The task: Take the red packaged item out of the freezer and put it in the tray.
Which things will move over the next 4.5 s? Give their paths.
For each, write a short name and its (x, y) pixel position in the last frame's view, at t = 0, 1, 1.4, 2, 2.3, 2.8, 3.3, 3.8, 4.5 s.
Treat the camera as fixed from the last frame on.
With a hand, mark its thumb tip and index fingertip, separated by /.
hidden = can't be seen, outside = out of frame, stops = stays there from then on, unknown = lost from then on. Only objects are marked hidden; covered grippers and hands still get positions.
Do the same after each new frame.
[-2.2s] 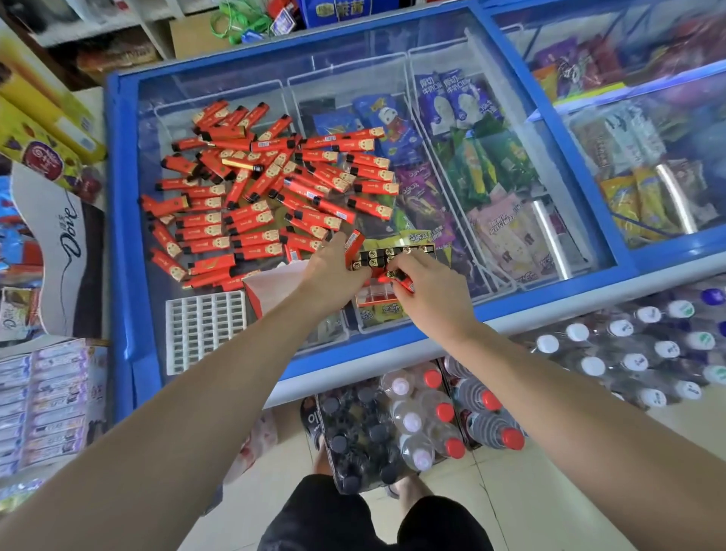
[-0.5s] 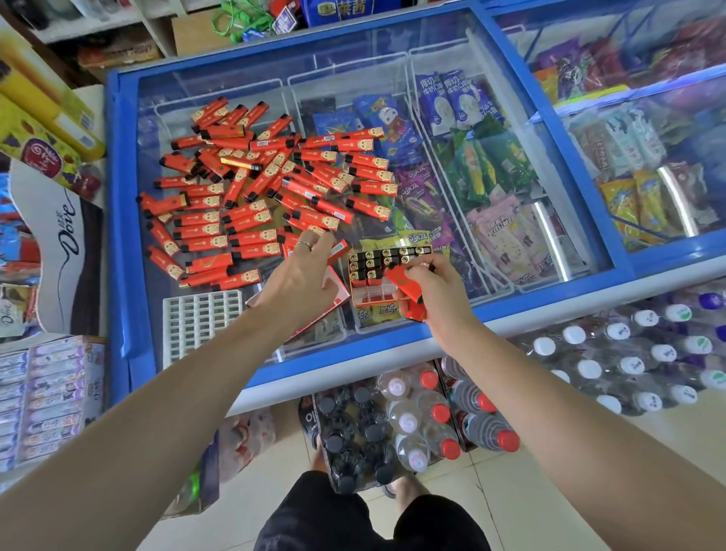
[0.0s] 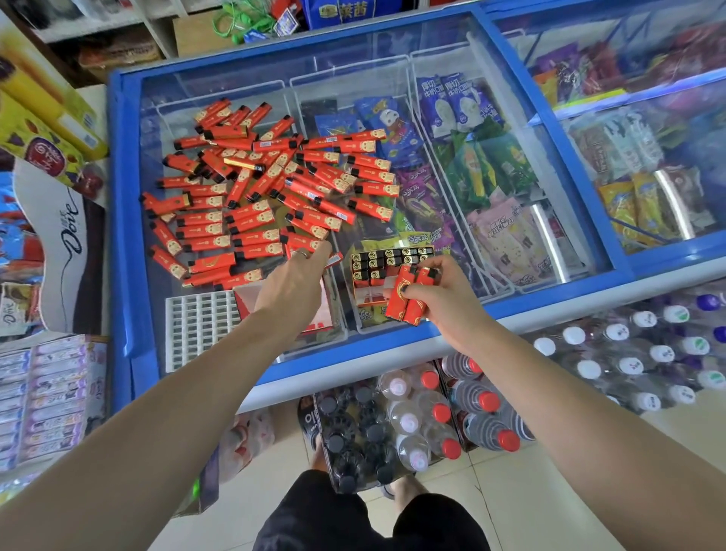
red lighter display box: (385, 278) (390, 276) (391, 276) (401, 275) (400, 275) (401, 276) (406, 283) (406, 283) (398, 275)
bunch of red lighters: (410, 294) (400, 278) (402, 276) (443, 292) (426, 277) (407, 271) (404, 263) (422, 271) (429, 271)
left hand: (301, 277)/(319, 252) (388, 258)/(361, 244) (393, 273)/(359, 240) (391, 265)/(356, 239) (391, 267)/(355, 242) (383, 249)/(369, 238) (404, 270)/(396, 258) (402, 271)/(408, 253) (356, 273)/(361, 245)
right hand: (398, 292)/(415, 269) (408, 285)/(398, 276) (404, 277)/(406, 274) (444, 277)/(435, 262) (432, 281)/(425, 273) (426, 280)/(418, 270) (439, 262)/(432, 235) (422, 278)/(421, 256) (435, 277)/(436, 266)

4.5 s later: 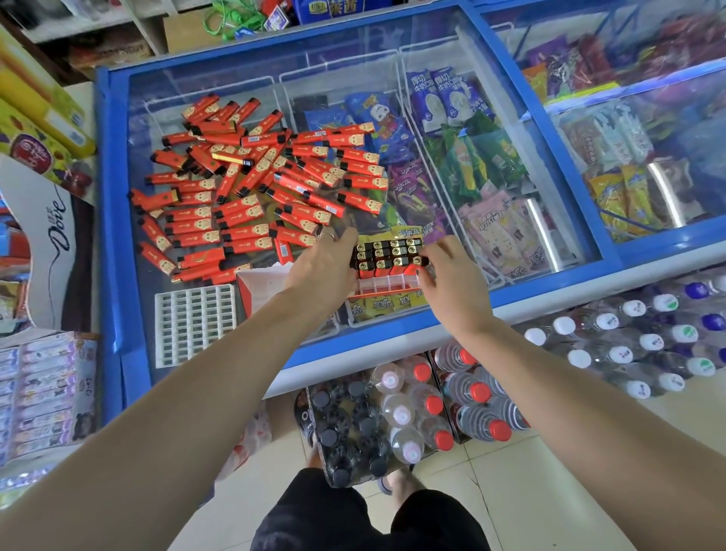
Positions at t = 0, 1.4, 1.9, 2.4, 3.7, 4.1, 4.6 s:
red lighter display box: (387, 267) (372, 274) stops
red lighter with gold edge: (231, 159) (231, 159) (231, 159) hidden hidden hidden (273, 106)
left hand: (345, 266)/(350, 238) (264, 231)/(267, 218) (158, 230)/(150, 201) (160, 181)/(161, 139) (166, 159)/(160, 138) (203, 156)/(208, 135) (217, 129)/(223, 108)
right hand: (424, 268)/(424, 258) (347, 232)/(347, 225) (246, 198)/(245, 170) (227, 176)/(225, 148) (219, 138)/(221, 123) (235, 150)/(234, 138) (259, 125)/(281, 86)

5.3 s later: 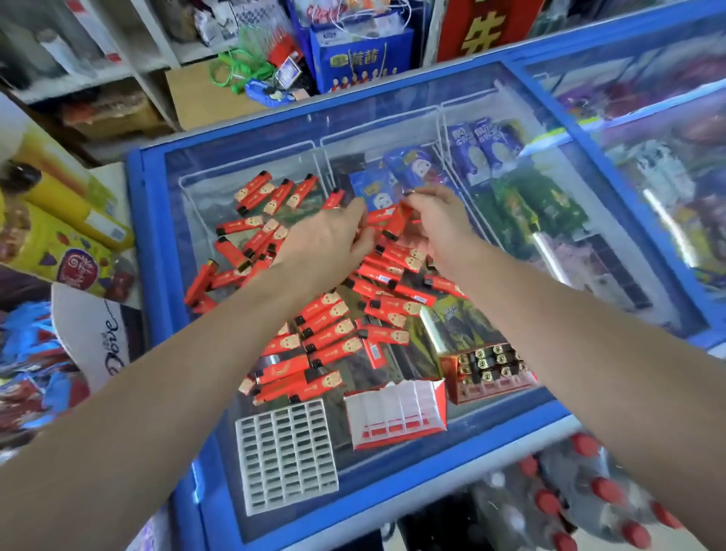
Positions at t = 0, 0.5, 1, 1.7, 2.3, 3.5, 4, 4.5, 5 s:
red lighter with gold edge: (397, 220) (548, 312) (530, 394) (504, 383) hidden hidden hidden hidden hidden
left hand: (368, 224)/(356, 225) (528, 352)/(508, 350) (501, 404)/(478, 392) (470, 403)/(478, 383) (453, 415)/(476, 394) (351, 363)/(347, 350) (351, 334)/(347, 321) (299, 332)/(285, 305) (227, 326)/(215, 298)
right hand: (403, 201)/(410, 194) (560, 296)/(570, 283) (544, 392)/(551, 386) (513, 394)/(508, 388) (509, 406)/(499, 392) (440, 355)/(434, 346) (472, 252)/(458, 250) (372, 315)/(360, 281) (334, 315)/(303, 275)

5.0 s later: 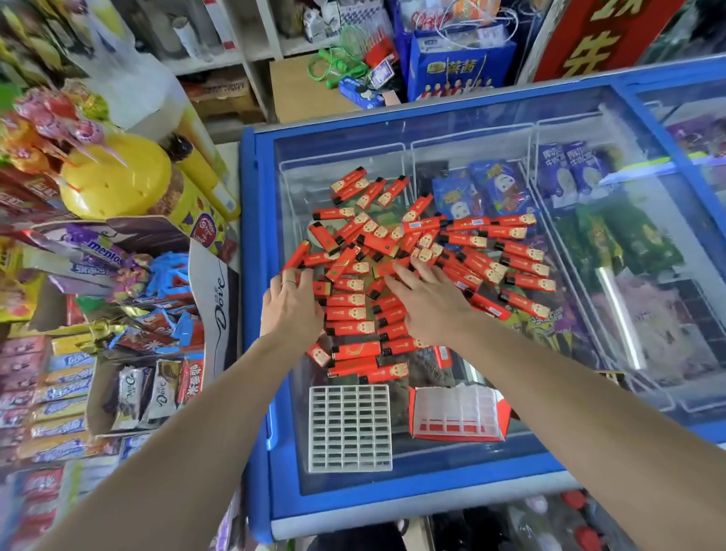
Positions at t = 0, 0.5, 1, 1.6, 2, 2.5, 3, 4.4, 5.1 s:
red lighter: (296, 257) (296, 257) (296, 257) (293, 246) (298, 245) (312, 237) (305, 245) stops
handful of red lighters: hidden hidden (335, 250) (278, 242) (288, 250) (319, 249) (346, 285) (349, 348) (349, 359)
bunch of red and gold lighters: hidden hidden (382, 242) (388, 271) (386, 274) (398, 275) (469, 276) (395, 310) (381, 327)
left hand: (314, 301)/(307, 275) (333, 278)/(323, 263) (338, 257)/(326, 253) (280, 245)/(283, 251) (296, 255)/(285, 255) (328, 244)/(318, 252) (353, 284)/(346, 298) (340, 349)/(342, 331) (353, 378)/(346, 358)
right hand: (410, 310)/(387, 268) (389, 286)/(370, 254) (391, 274)/(386, 259) (399, 278)/(397, 267) (398, 285)/(388, 266) (407, 272)/(398, 268) (469, 260)/(467, 252) (406, 331)/(407, 307) (390, 347)/(391, 333)

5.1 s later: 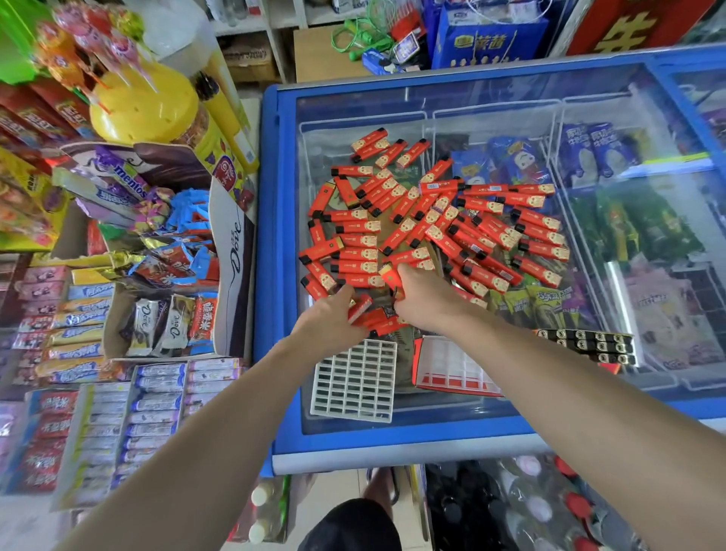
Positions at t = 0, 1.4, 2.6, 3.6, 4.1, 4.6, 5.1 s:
handful of red lighters: (358, 309) (481, 314) (546, 349) (590, 377) (605, 382) (571, 374) (578, 379)
bunch of red and gold lighters: (392, 279) (564, 306) (627, 381) (665, 385) (659, 383) (653, 381) (613, 380)
left hand: (361, 327)/(355, 308) (502, 306)/(493, 306) (565, 359)/(548, 353) (616, 332)/(597, 372) (643, 347)/(624, 368) (588, 344)/(579, 348) (592, 355)/(575, 337)
right hand: (400, 299)/(402, 286) (529, 322)/(525, 302) (600, 381)/(640, 406) (629, 385)/(621, 378) (636, 397)/(672, 409) (628, 382)/(668, 403) (601, 381)/(612, 391)

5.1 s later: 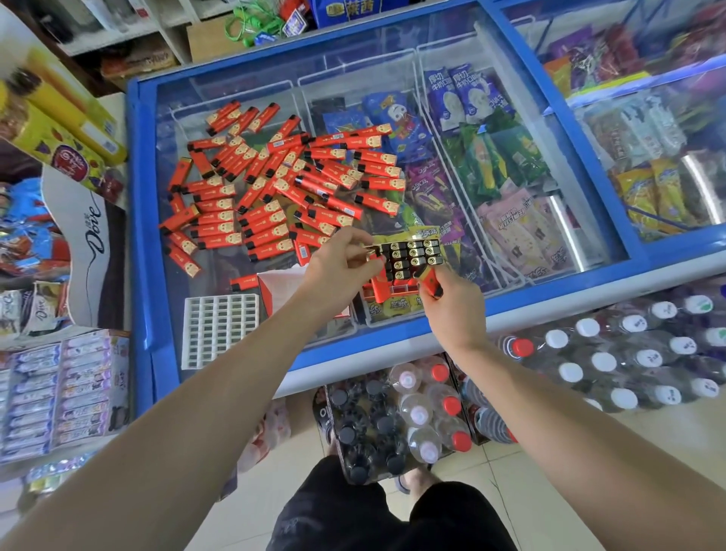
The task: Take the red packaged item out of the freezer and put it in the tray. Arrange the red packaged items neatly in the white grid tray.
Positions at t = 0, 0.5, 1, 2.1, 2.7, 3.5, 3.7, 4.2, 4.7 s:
handful of red lighters: (379, 279) (399, 268) (407, 254) hidden hidden hidden hidden hidden hidden
bunch of red and gold lighters: (430, 281) (430, 282) (430, 281) (477, 269) (476, 265) (480, 259) (460, 257) (293, 244) (276, 211)
left hand: (383, 256)/(372, 244) (397, 257)/(395, 246) (402, 246)/(400, 236) (440, 261)/(437, 258) (437, 273)/(444, 261) (432, 269)/(429, 268) (416, 244)/(421, 246) (280, 206)/(318, 222) (234, 239)/(247, 265)
right hand: (423, 284)/(428, 289) (424, 286)/(431, 285) (424, 283)/(430, 287) (464, 277)/(469, 278) (461, 274)/(466, 274) (459, 268)/(466, 267) (445, 233)/(448, 230) (277, 198)/(276, 197) (269, 198)/(269, 214)

